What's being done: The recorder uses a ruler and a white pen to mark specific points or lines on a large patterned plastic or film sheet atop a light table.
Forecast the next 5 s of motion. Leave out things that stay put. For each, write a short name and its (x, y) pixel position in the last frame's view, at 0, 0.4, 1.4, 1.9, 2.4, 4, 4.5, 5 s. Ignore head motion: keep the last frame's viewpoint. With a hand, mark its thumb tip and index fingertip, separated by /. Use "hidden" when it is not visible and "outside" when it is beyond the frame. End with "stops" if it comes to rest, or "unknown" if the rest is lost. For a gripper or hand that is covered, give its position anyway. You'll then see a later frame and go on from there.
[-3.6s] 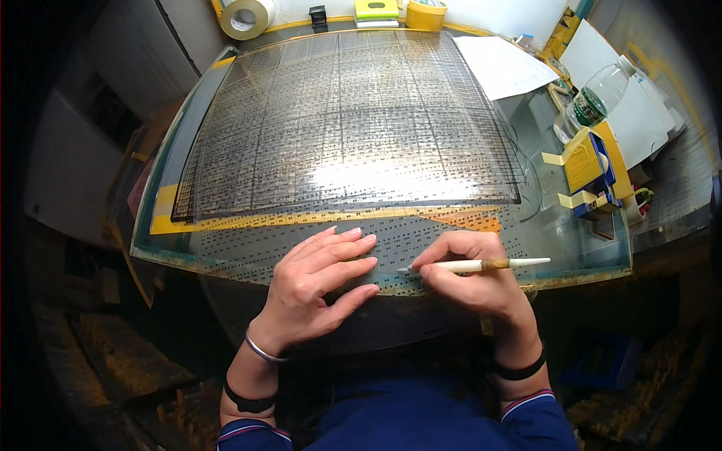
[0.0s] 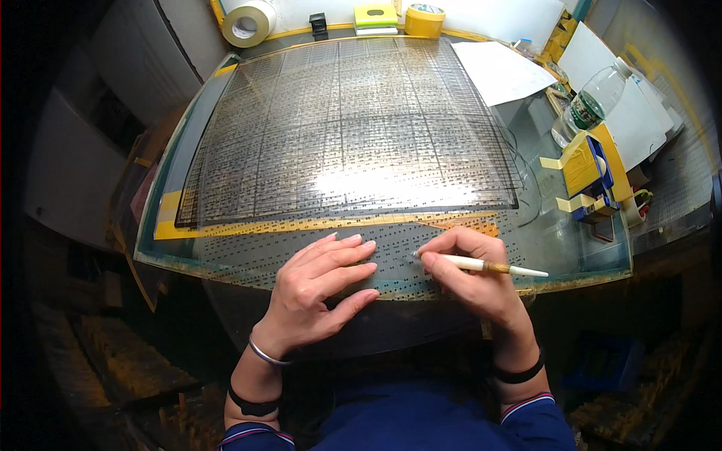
right hand: (423, 264)/(421, 262) (423, 281)/(421, 280) (425, 258)/(425, 255) (429, 261)/(426, 260) (426, 274)/(424, 273) stops

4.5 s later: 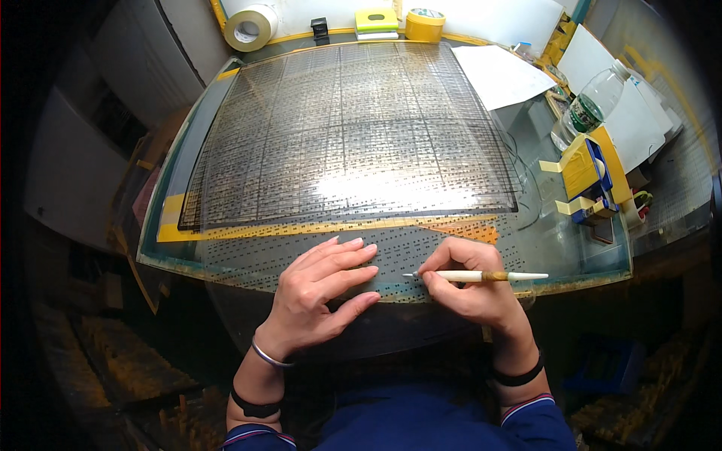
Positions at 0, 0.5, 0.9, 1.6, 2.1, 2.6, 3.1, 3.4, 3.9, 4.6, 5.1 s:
white pen-shaped craft knife with tan band: (477, 276) (474, 273) (497, 258) (484, 288) (483, 292) (478, 288) (458, 322) (471, 285) (446, 282) (445, 282) (449, 286)
right hand: (425, 274)/(425, 272) (426, 274)/(424, 271) (451, 237)/(441, 233) (424, 284)/(424, 300) (424, 284)/(424, 297) (425, 276)/(422, 272) (405, 332)/(397, 318) (419, 267)/(397, 255) (397, 273)/(400, 263) (396, 277)/(399, 269) (398, 282)/(400, 274)

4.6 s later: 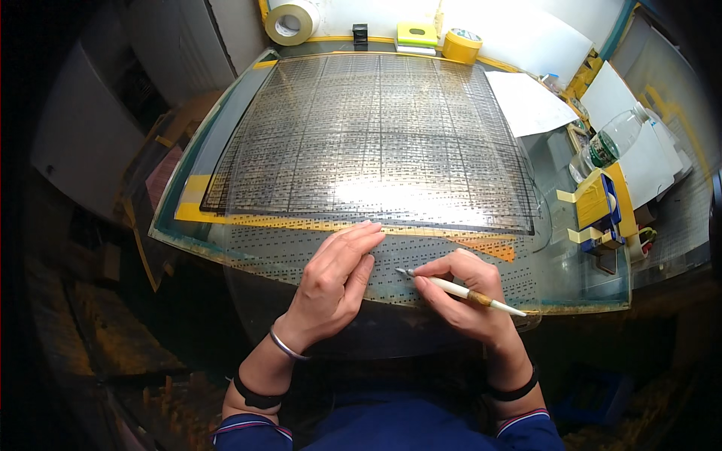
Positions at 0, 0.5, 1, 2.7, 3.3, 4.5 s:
white pen-shaped craft knife with tan band: (464, 292) (467, 296) (469, 295) (476, 310) (487, 304) (488, 303)
left hand: (369, 259)/(382, 235) (370, 260)/(382, 236) (376, 266)/(382, 238) (399, 311)/(390, 263) (395, 308)/(389, 262) (364, 268)/(382, 255)
right hand: (418, 284)/(422, 276) (419, 288)/(422, 281) (420, 291)/(424, 285) (427, 310)/(435, 309) (440, 316)/(445, 316) (436, 306)/(442, 309)

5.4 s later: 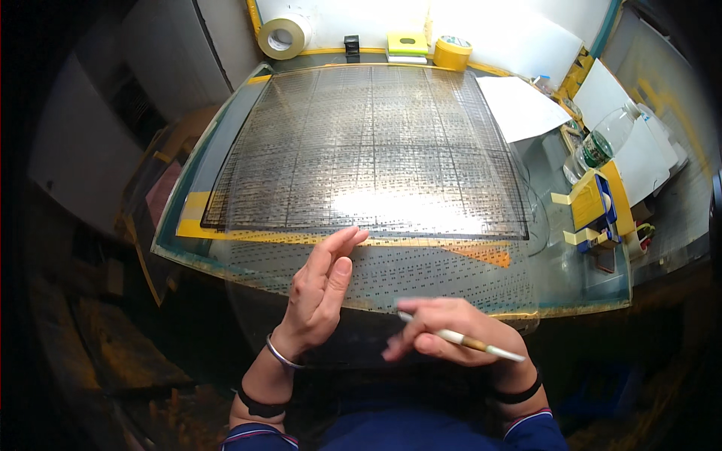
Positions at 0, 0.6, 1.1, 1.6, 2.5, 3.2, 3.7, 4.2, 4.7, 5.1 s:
white pen-shaped craft knife with tan band: (460, 338) (462, 295) (425, 346) (528, 287) (520, 290) (513, 289) (521, 286) (526, 296) (574, 292) (571, 292)
large transparent film sheet with black printed marks: (371, 191) (371, 191) (371, 191) (371, 191) (371, 191) (371, 191) (371, 191) (378, 197) (394, 190) (400, 189)
left hand: (345, 260)/(354, 229) (344, 259)/(348, 222) (342, 256)/(341, 217) (361, 260)/(362, 236) (362, 258)/(360, 249) (362, 261)/(362, 253) (372, 267)/(369, 254) (395, 369)/(416, 322) (353, 309)/(364, 294) (370, 320)/(365, 281)
right hand: (413, 341)/(407, 335) (441, 277)/(448, 259) (383, 341)/(382, 324) (500, 254)/(487, 262) (497, 251)/(486, 257) (493, 252)/(484, 256) (499, 248)/(490, 255) (502, 255)/(495, 261) (564, 251)/(551, 253) (563, 253)/(543, 255)

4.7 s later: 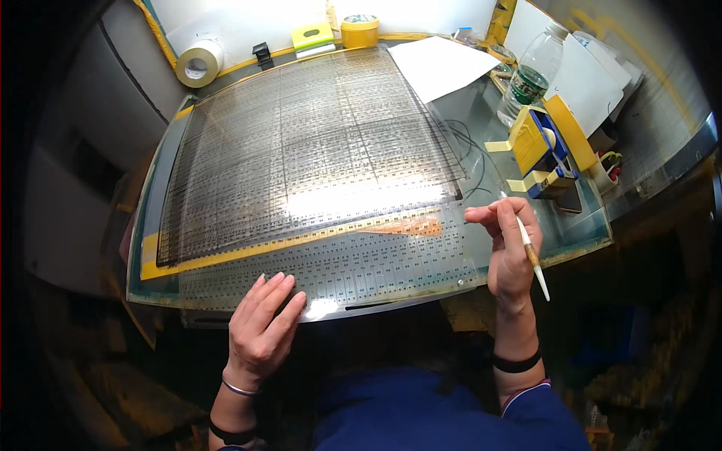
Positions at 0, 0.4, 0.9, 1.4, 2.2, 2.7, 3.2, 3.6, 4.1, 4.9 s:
white pen-shaped craft knife with tan band: (528, 246) (523, 247) (524, 257) (477, 255) (471, 257) stops
left hand: (295, 311)/(298, 295) (313, 318)/(297, 282) (357, 309)/(346, 250) (354, 321)/(341, 264) (344, 278)/(343, 251) (343, 279)/(345, 250) unknown
right hand: (504, 202)/(489, 208) (502, 204)/(479, 212) (520, 215)/(481, 190) (418, 260)/(416, 255) stops

